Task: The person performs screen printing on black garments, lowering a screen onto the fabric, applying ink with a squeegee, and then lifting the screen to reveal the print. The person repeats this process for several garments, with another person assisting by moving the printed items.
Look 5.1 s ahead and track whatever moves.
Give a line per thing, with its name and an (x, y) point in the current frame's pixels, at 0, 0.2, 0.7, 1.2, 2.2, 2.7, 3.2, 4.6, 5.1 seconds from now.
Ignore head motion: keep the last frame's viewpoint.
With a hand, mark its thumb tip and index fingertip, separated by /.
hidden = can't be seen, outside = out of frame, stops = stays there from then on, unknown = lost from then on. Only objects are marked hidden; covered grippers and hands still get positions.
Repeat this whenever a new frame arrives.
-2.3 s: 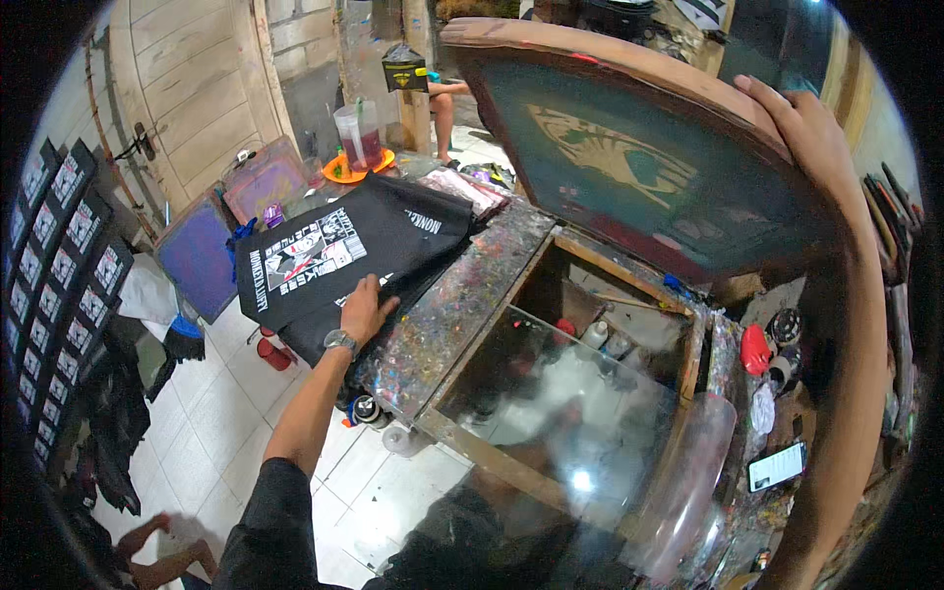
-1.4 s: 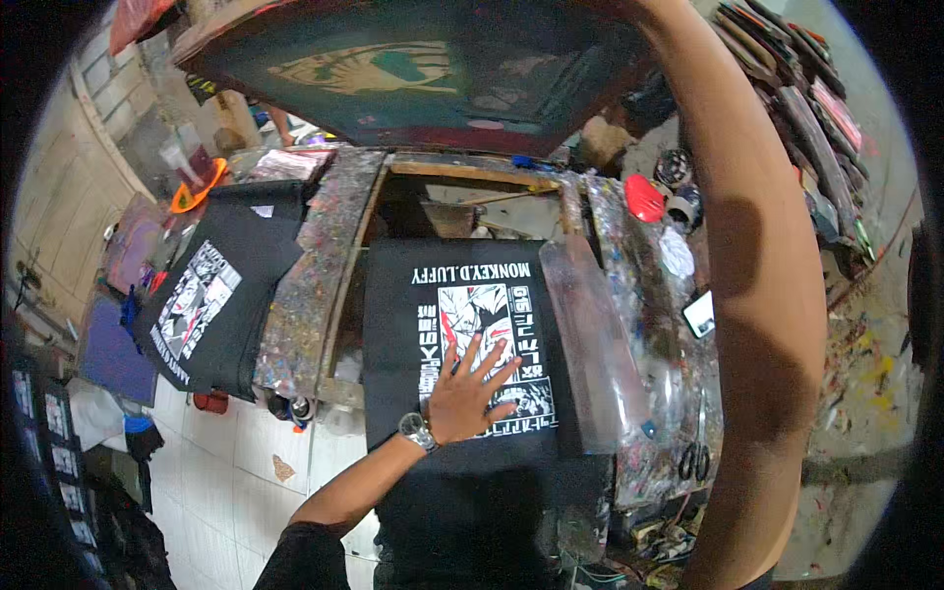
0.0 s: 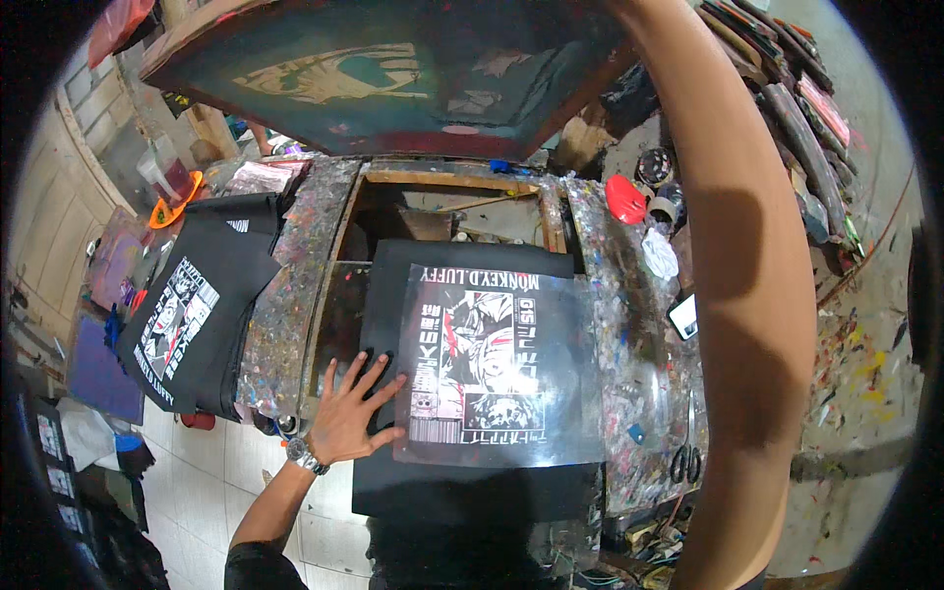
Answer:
wooden screen printing frame: (391, 74) (394, 76) (383, 77) (396, 88) (393, 85) hidden hidden (367, 141) (397, 298)
small squeegee: hidden hidden hidden hidden hidden hidden hidden (452, 48) (458, 410)
black printed fabric piece: (472, 376) (475, 385) (472, 377) (471, 376) (463, 372) (462, 371) (460, 371) (449, 478) (449, 478)
left hand: (402, 434)/(401, 383) (396, 462)/(396, 410) (405, 446)/(401, 392) (402, 433)/(395, 382) (397, 429)/(384, 369) (401, 432)/(384, 372) (403, 434)/(384, 372) (407, 318)/(381, 250) (380, 442)/(359, 422)

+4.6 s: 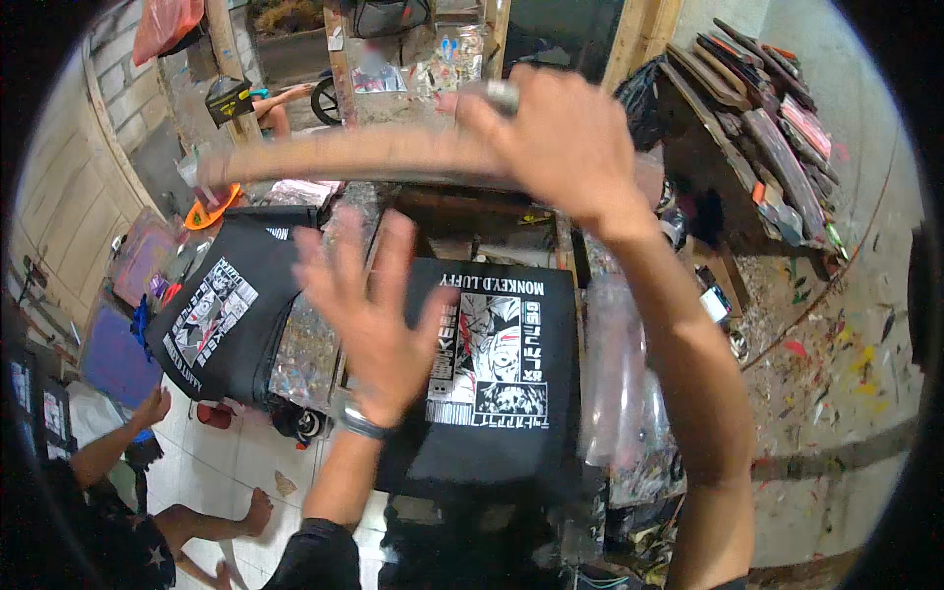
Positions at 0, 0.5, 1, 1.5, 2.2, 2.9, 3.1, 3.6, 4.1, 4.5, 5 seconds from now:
wooden screen printing frame: (428, 162) (429, 301) (423, 297) (432, 302) (394, 222) (446, 124) (448, 105) (514, 132) (478, 124) (442, 117) (449, 117)
small squeegee: (494, 96) (478, 403) (483, 302) (483, 359) (494, 164) (513, 27) (552, 21) (620, 66) hidden hidden hidden
transparent alignment film: (612, 369) (612, 369) (612, 369) (612, 369) (549, 364) (515, 370) stops
black printed fabric piece: (484, 369) (484, 369) (484, 369) (484, 369) (484, 369) (488, 352) (397, 300) (289, 287) stops
black printed fabric piece: hidden hidden hidden hidden hidden hidden (571, 340) (571, 340) (546, 327) (498, 358) (504, 359)
left hand: (446, 307)/(432, 248) (403, 431)/(387, 410) (404, 431)/(388, 414) (405, 435)/(387, 417) (534, 448)/(518, 398) (429, 241)/(419, 230) (260, 273)/(246, 271) (467, 379)/(452, 360) (470, 410)/(459, 371) (417, 460)/(417, 410) (432, 449)/(432, 402)
right hand: (465, 113)/(529, 114) (485, 407)/(489, 396) (492, 300)/(486, 288) (492, 359)/(485, 348) (462, 190)/(530, 170) (497, 37)/(558, 55) (521, 23)/(573, 36) (606, 66)/(638, 64) (519, 36)/(562, 38) (480, 19)/(526, 18) (493, 8)/(540, 17)

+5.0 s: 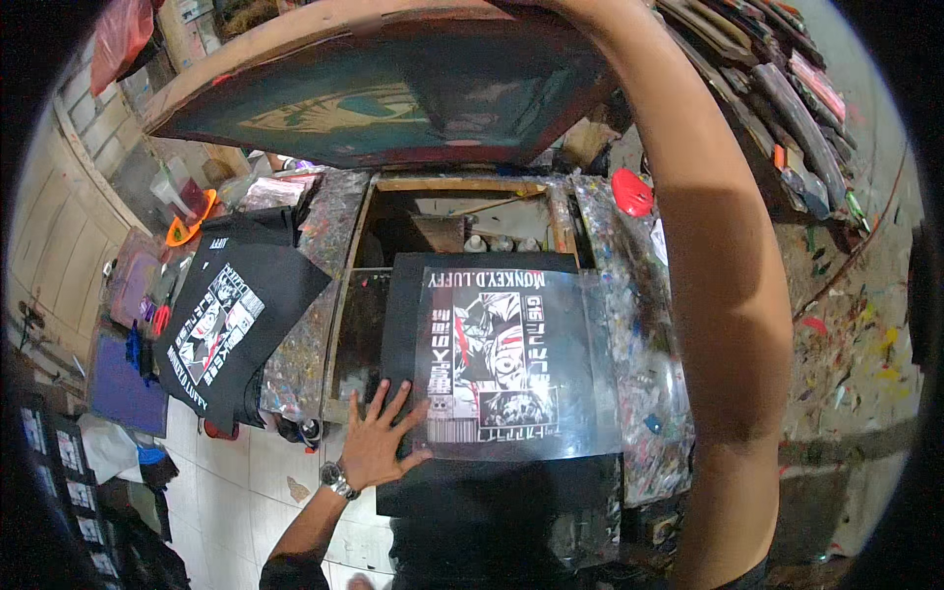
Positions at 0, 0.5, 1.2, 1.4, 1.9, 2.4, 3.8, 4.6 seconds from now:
wooden screen printing frame: (386, 96) (378, 97) (389, 110) (391, 115) (386, 115) (386, 108) (411, 299) (410, 303)
small squeegee: hidden hidden hidden hidden hidden hidden (470, 288) (470, 415)
black printed fabric piece: (487, 372) (477, 362) (470, 362) (472, 361) (470, 364) (471, 364) (462, 477) (462, 477)
left hand: (431, 458)/(425, 407) (421, 440)/(412, 387) (421, 444)/(410, 393) (420, 441)/(412, 388) (416, 439)/(410, 386) (423, 444)/(410, 385) (406, 443)/(383, 427) (405, 445)/(382, 429)
right hand: outside outside outside outside outside outside (476, 307)/(472, 295) (483, 422)/(475, 406)

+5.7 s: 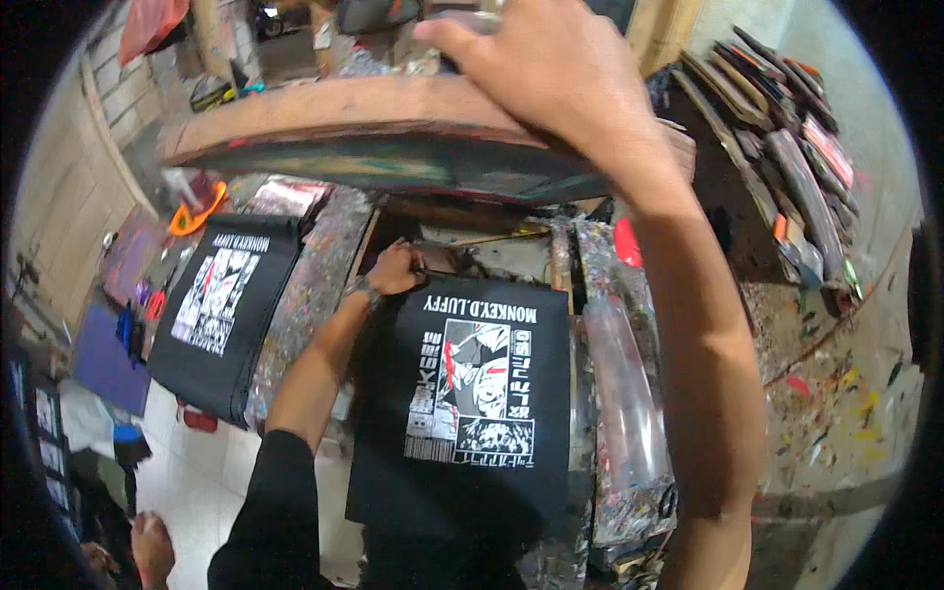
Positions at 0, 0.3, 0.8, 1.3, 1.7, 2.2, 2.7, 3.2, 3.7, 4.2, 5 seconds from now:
wooden screen printing frame: (420, 147) (456, 147) (387, 130) (405, 118) (407, 104) (394, 127) (412, 131) (428, 137) (407, 136) stops
small squeegee: hidden hidden (517, 8) (536, 7) (530, 8) (522, 10) (492, 17) hidden hidden hidden hidden
black printed fabric piece: (469, 395) (408, 360) (222, 388) (222, 388) hidden hidden hidden hidden hidden hidden hidden
black printed fabric piece: (224, 310) (224, 310) (224, 310) (224, 310) (214, 300) (219, 294) (240, 257) (429, 426) (464, 407) (463, 403) (462, 395)
left hand: (418, 274)/(418, 257) (286, 276)/(279, 258) (455, 461)/(442, 423) (299, 336)/(290, 324) (240, 317)/(243, 320) (258, 310)/(249, 318) (246, 289)/(236, 289) (462, 498)/(475, 458) (416, 447)/(415, 405) unknown
right hand: (452, 18)/(535, 55) (467, 26)/(529, 49) (488, 20)/(495, 14) (486, 5)/(556, 8) outside/(547, 4) (479, 6)/(532, 24) (463, 22)/(521, 32) (460, 5)/(519, 20) (435, 4)/(489, 16) outside (465, 24)/(502, 3)

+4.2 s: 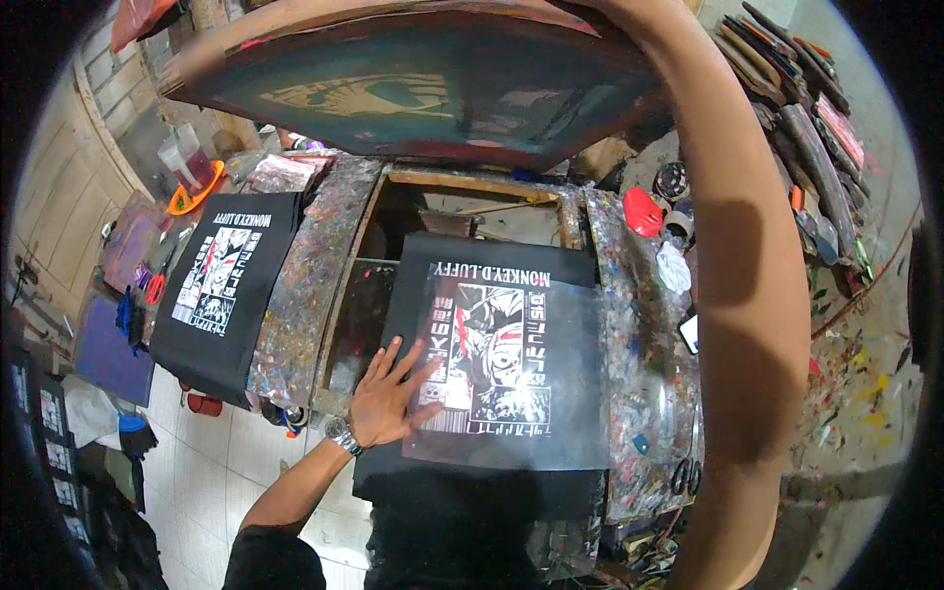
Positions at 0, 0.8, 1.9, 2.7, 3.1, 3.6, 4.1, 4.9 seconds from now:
wooden screen printing frame: (420, 88) (417, 96) (397, 99) (422, 293) (419, 292) (412, 291) (413, 124) (412, 95)
small squeegee: hidden hidden outside (485, 314) (475, 318) (462, 405) (513, 16) outside
transparent alignment film: (509, 372) (509, 372) (562, 372) (615, 384) stops
black printed fabric piece: (473, 375) (471, 367) (439, 484) (439, 484) (439, 484) (439, 484) (439, 484) (241, 324)
right hand: outside outside (458, 4)/(526, 0) (477, 327)/(477, 310) (478, 329)/(474, 310) (436, 419)/(479, 394) (465, 28)/(555, 41) outside

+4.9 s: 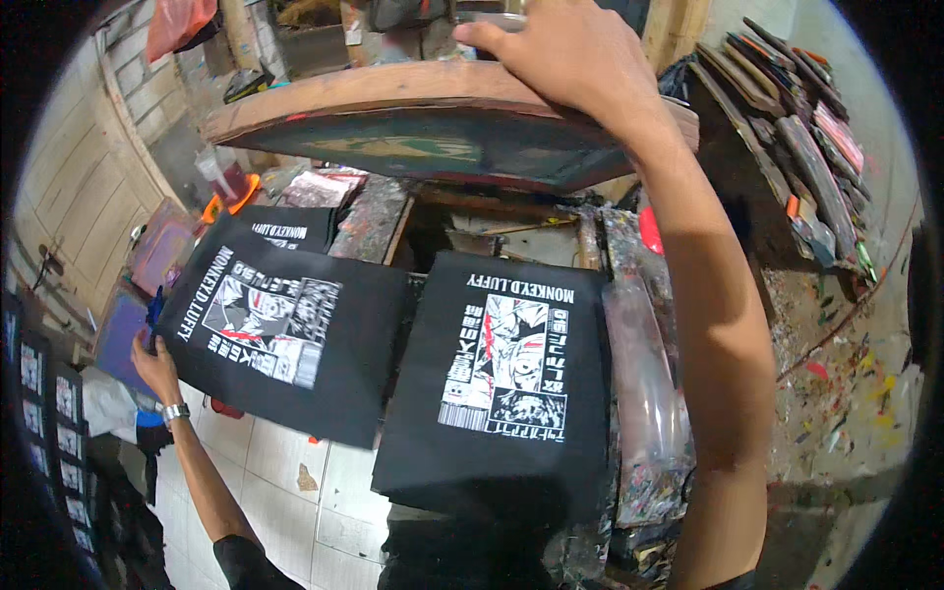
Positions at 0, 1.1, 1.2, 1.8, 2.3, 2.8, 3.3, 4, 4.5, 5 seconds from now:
wooden screen printing frame: (450, 130) (453, 124) (455, 126) (461, 127) (457, 127) (443, 207) (455, 305) (456, 303) (444, 306) (440, 148)
small squeegee: (499, 22) hidden hidden hidden hidden (524, 121) (489, 391) (508, 294) (484, 397) (516, 49)
transparent alignment film: (645, 376) (645, 376) (645, 376) (645, 376) (645, 376) (645, 376) (645, 376) (645, 376) (645, 376) (573, 369)
black printed fabric piece: (501, 376) (504, 381) (502, 371) (503, 375) (502, 375) (465, 478) stops
left hand: (153, 335)/(142, 331) (446, 440)/(443, 389) (446, 434)/(441, 382) (443, 438)/(434, 384) (446, 440)/(437, 385) (438, 302)/(407, 230) (417, 432)/(403, 412) (417, 439)/(396, 421) (402, 428)/(385, 398) (559, 460)/(565, 411)
right hand: (475, 29)/(540, 43) (496, 5)/(525, 10) (502, 14)/(537, 9) outside outside (478, 138)/(549, 139) (485, 397)/(480, 381) (507, 302)/(509, 281) (469, 414)/(500, 392) (476, 60)/(560, 68)

